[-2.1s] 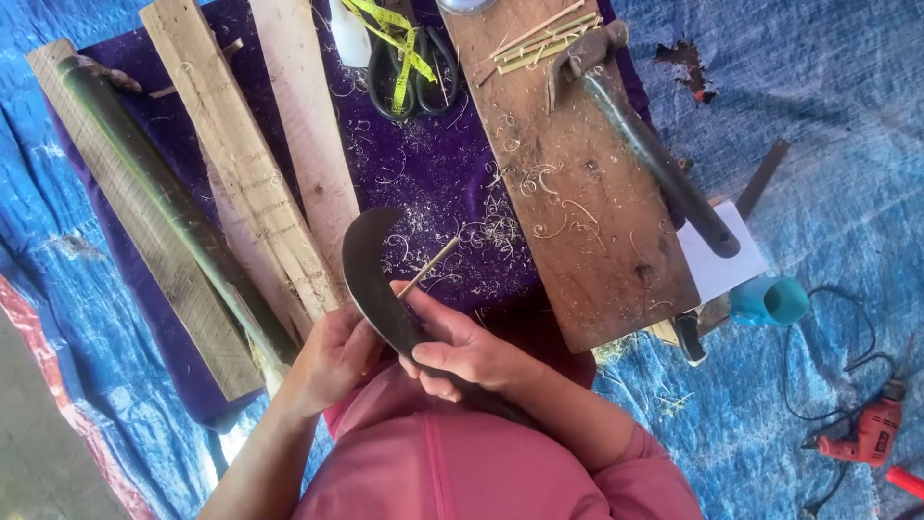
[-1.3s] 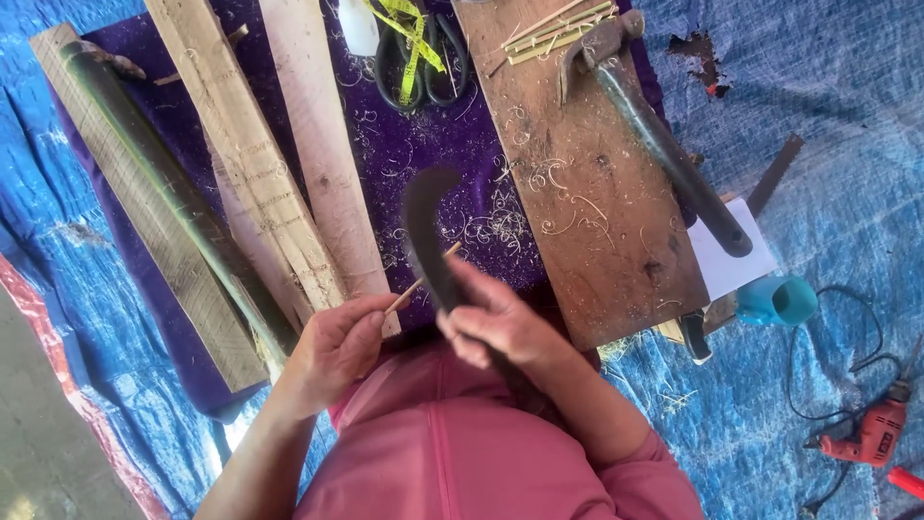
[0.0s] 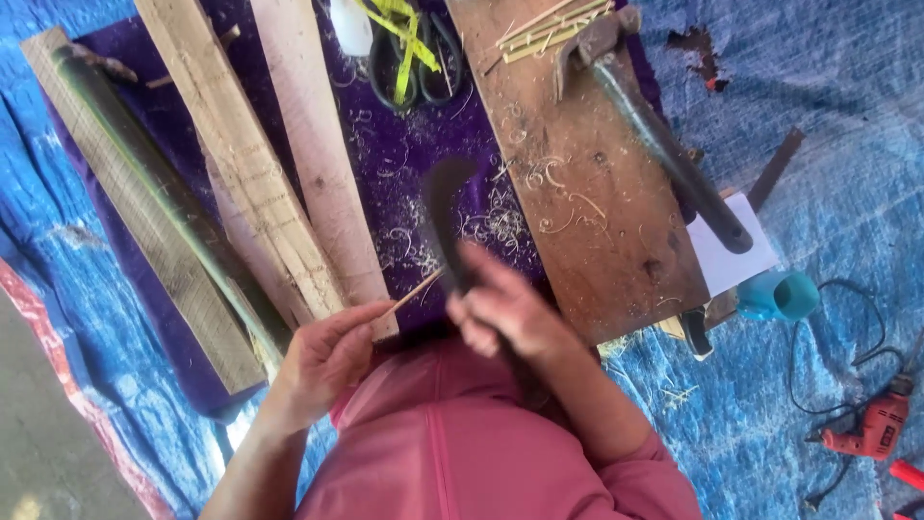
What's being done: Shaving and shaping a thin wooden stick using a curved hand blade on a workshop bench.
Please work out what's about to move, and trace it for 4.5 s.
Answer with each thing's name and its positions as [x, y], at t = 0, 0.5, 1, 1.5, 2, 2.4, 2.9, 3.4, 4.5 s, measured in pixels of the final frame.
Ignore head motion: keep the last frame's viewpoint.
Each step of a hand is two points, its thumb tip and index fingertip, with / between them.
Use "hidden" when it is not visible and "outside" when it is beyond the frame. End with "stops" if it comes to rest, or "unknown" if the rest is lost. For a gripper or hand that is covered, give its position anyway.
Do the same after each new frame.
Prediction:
dark curved billhook blade: [462, 279] [416, 313] [451, 284] [441, 276] [512, 255] [440, 292] [436, 311] [531, 306] [437, 306]
thin wooden stick: [420, 287] [420, 271] [420, 275] [407, 262] [405, 274] [430, 278] [424, 296] [437, 258] [456, 258]
left hand: [365, 335]/[392, 311] [380, 317]/[405, 298] [385, 313]/[412, 288] [372, 296]/[402, 280] [361, 309]/[390, 292] [384, 307]/[412, 290] [425, 316]/[436, 317] [410, 276]/[411, 265] [420, 277]/[435, 298]
right hand: [472, 300]/[457, 236] [432, 348]/[428, 256] [467, 318]/[448, 232] [453, 309]/[436, 227] [510, 265]/[502, 199] [450, 317]/[429, 259] [448, 339]/[422, 260] [534, 315]/[493, 238] [444, 331]/[423, 249]

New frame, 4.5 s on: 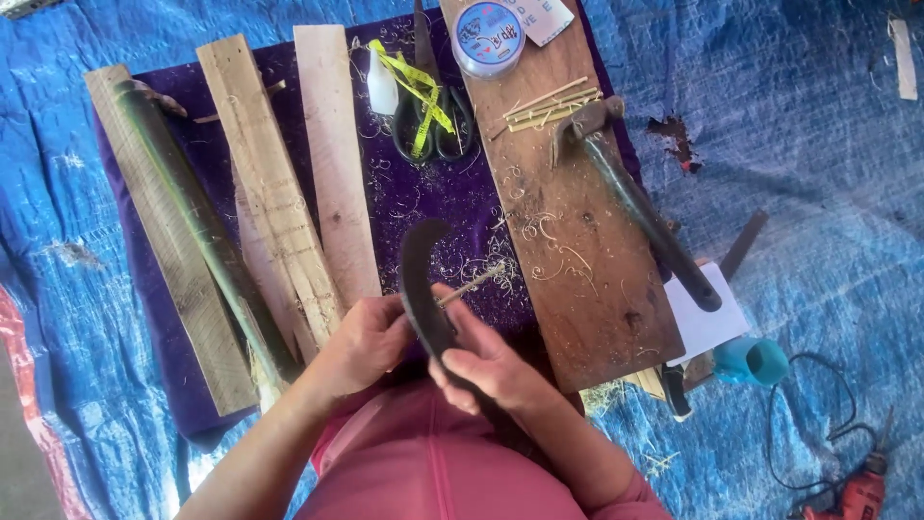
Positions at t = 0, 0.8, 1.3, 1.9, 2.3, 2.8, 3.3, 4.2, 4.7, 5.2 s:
dark curved billhook blade: [437, 335] [512, 303] [415, 344] [411, 341] [446, 325] [441, 338] [454, 325] [512, 310] [495, 314] [485, 321]
thin wooden stick: [458, 292] [418, 309] [436, 304] [432, 300] [415, 306] [435, 306] [415, 309] [399, 325] [403, 327] [407, 330]
left hand: [423, 307]/[435, 328] [369, 338]/[397, 338] [403, 329]/[400, 359] [392, 329]/[409, 332] [384, 338]/[406, 322] [388, 336]/[414, 347] [374, 334]/[389, 364] [356, 357]/[351, 391] [363, 355]/[361, 388] [366, 360]/[365, 390]
right hand: [442, 358]/[428, 282] [507, 304]/[490, 261] [428, 372]/[407, 301] [430, 359]/[410, 293] [456, 345]/[443, 279] [448, 357]/[426, 295] [465, 352]/[457, 276] [511, 316]/[503, 261] [496, 322]/[488, 268] [487, 333]/[484, 274]

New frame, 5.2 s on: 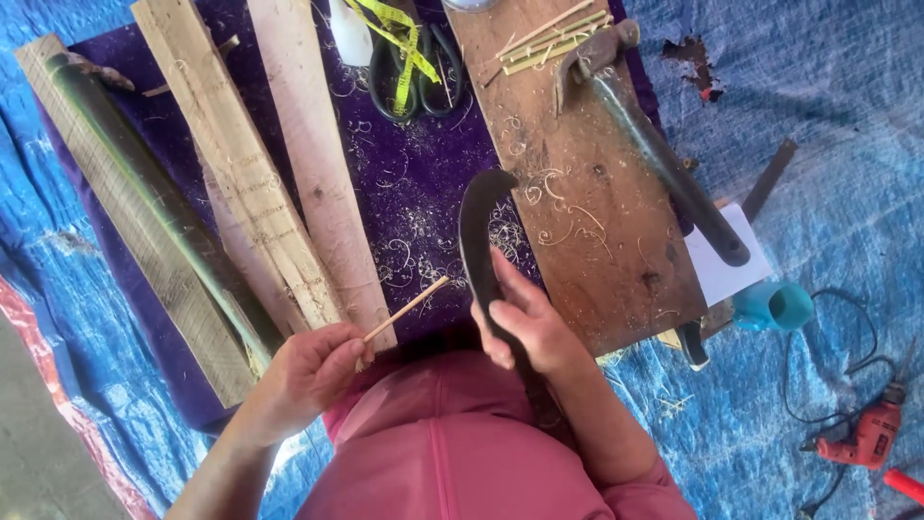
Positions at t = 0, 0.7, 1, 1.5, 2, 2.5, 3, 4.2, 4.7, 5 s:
dark curved billhook blade: [488, 295] [434, 327] [440, 317] [441, 321] [452, 322] [487, 300] [500, 290] [417, 327] [397, 342] [489, 295]
thin wooden stick: [404, 311] [413, 306] [412, 309] [411, 315] [409, 312] [410, 300] [406, 293] [431, 297] [429, 301] [406, 306]
left hand: [363, 345]/[365, 376] [370, 335]/[398, 359] [375, 345]/[410, 322] [366, 347]/[400, 324] [363, 350]/[393, 323] [370, 333]/[392, 310] [366, 333]/[388, 316] [383, 325]/[411, 340] [390, 333]/[411, 348] [354, 346]/[383, 349]
right hand: [490, 309]/[483, 243] [445, 353]/[436, 266] [451, 347]/[460, 262] [452, 358]/[445, 268] [471, 365]/[443, 273] [492, 327]/[481, 252] [500, 306]/[488, 244] [434, 361]/[405, 302] [421, 381]/[396, 298] [492, 321]/[479, 248]

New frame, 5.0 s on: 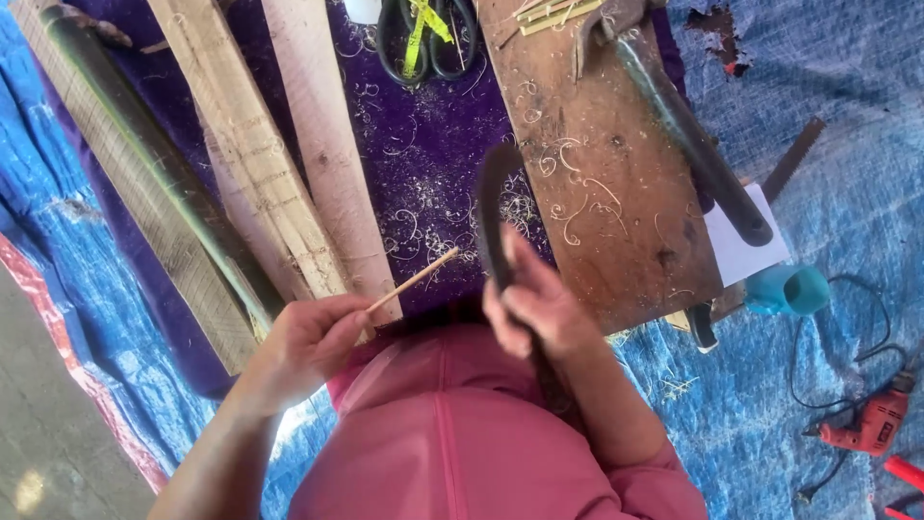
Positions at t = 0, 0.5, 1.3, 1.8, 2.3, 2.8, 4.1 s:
dark curved billhook blade: [500, 270] [410, 312] [434, 295] [407, 309] [481, 271] [407, 305] [462, 278]
thin wooden stick: [413, 279] [443, 264] [417, 270] [435, 258] [417, 283] [429, 263] [420, 258]
left hand: [360, 318]/[389, 322] [406, 294]/[425, 310] [375, 311]/[399, 310] [396, 294]/[416, 301] [372, 317]/[398, 318] [388, 301]/[407, 301] [388, 292]/[401, 280]
right hand: [501, 297]/[490, 222] [436, 353]/[407, 270] [453, 323]/[452, 227] [430, 340]/[409, 260] [485, 288]/[473, 222] [427, 334]/[402, 255] [471, 306]/[459, 221]

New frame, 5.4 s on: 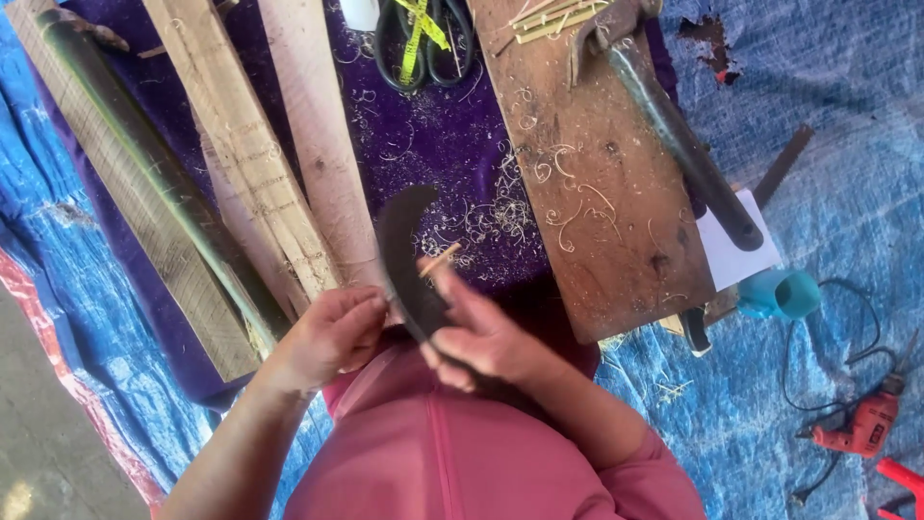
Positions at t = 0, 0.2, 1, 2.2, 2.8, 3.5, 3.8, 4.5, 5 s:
dark curved billhook blade: [419, 303] [421, 296] [477, 287] [544, 289] [520, 291] [480, 239] [513, 224] [455, 262] [495, 246]
thin wooden stick: [426, 272] [414, 274] [427, 294] [500, 244] [487, 260] [448, 218] [413, 214] [445, 223] [414, 233]
left hand: [380, 302]/[382, 332] [387, 303]/[404, 308] [388, 307]/[395, 294] [454, 289]/[467, 281] [438, 292]/[451, 320] [399, 256]/[430, 249] [364, 262]/[390, 261] [393, 269]/[421, 262] [354, 273]/[388, 293]
right hand: [433, 341]/[417, 253] [444, 324]/[429, 260] [483, 314]/[460, 240] [546, 287]/[521, 215] [523, 293]/[502, 233] [488, 254]/[470, 197] [522, 240]/[500, 167] [464, 282]/[433, 201] [498, 256]/[482, 183]

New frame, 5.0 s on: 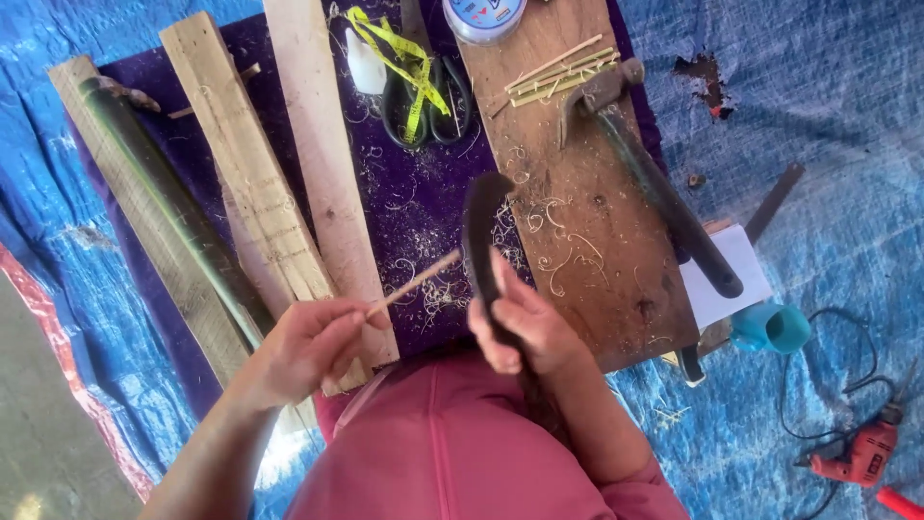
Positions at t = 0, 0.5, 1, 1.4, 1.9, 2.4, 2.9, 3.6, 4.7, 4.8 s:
dark curved billhook blade: [488, 295] [469, 299] [448, 305] [414, 326] [409, 335] [420, 328] [427, 326] [423, 322] [456, 318] [413, 328]
thin wooden stick: [414, 280] [412, 304] [423, 296] [439, 288] [437, 283] [440, 294] [435, 294] [441, 290] [420, 286] [436, 287]
left hand: [358, 318]/[389, 335] [363, 336]/[402, 332] [372, 331]/[412, 311] [380, 319]/[416, 318] [392, 329]/[409, 338] [387, 333]/[411, 312] [392, 330]/[420, 319] [393, 316]/[421, 331] [388, 318]/[404, 311] [400, 320]/[411, 317]
right hand: [490, 304]/[477, 236] [476, 308]/[462, 251] [458, 325]/[439, 272] [432, 349]/[410, 283] [426, 359]/[408, 286] [435, 351]/[417, 284] [440, 347]/[422, 278] [435, 350]/[418, 279] [460, 341]/[453, 263] [428, 355]/[414, 279]

